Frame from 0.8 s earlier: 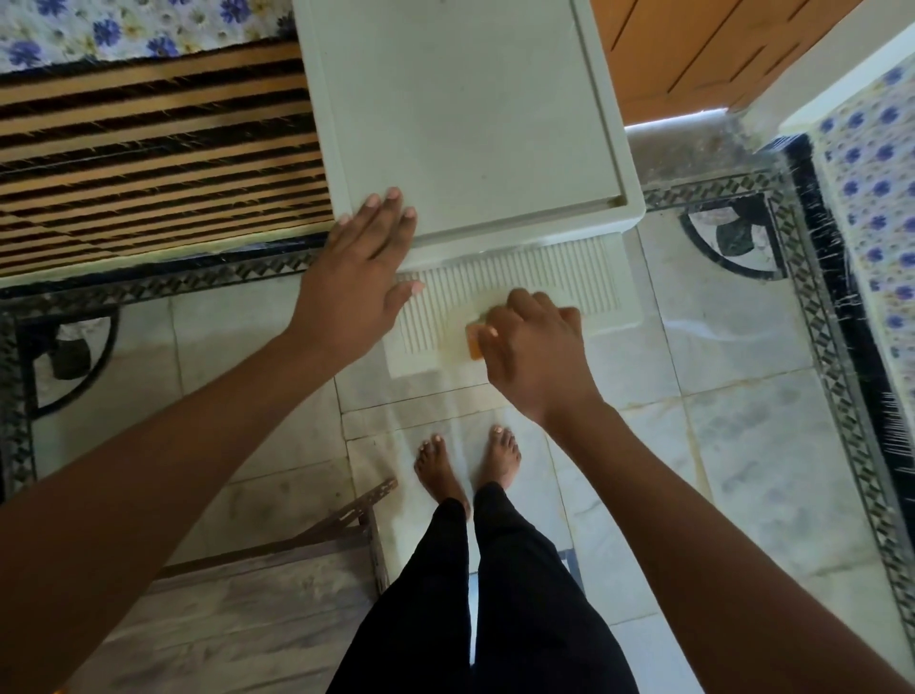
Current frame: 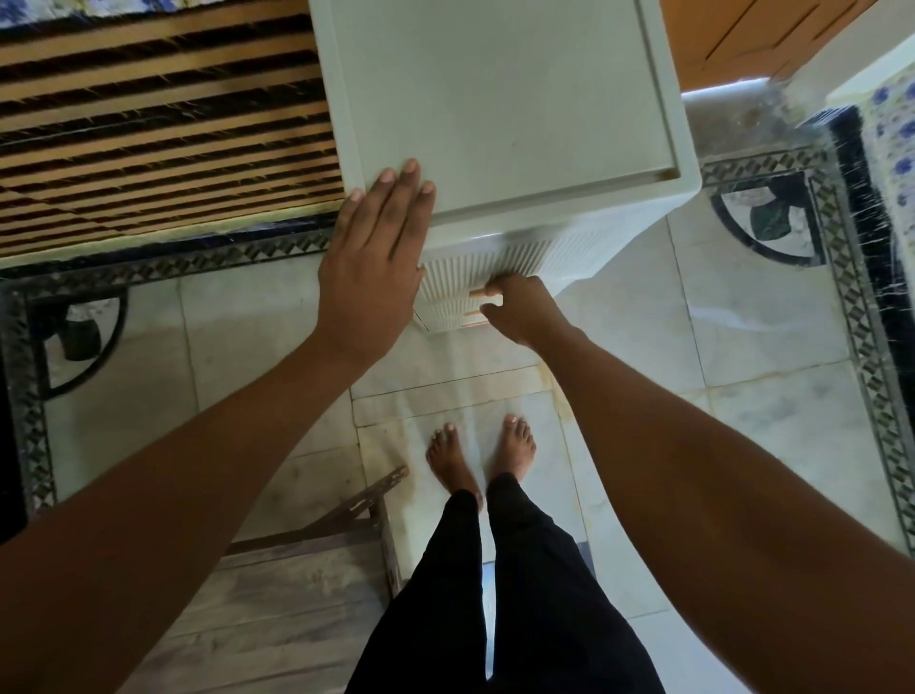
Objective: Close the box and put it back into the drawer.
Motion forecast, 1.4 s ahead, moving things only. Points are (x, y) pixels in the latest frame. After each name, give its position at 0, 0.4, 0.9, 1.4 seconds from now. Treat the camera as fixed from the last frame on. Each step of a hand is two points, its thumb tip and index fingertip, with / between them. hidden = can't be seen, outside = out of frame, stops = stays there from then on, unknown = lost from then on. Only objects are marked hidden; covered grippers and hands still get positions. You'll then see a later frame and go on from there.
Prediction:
right hand: (489, 312)/(486, 290) (536, 287)/(604, 280) (530, 263)/(586, 280) (543, 275)/(556, 272)

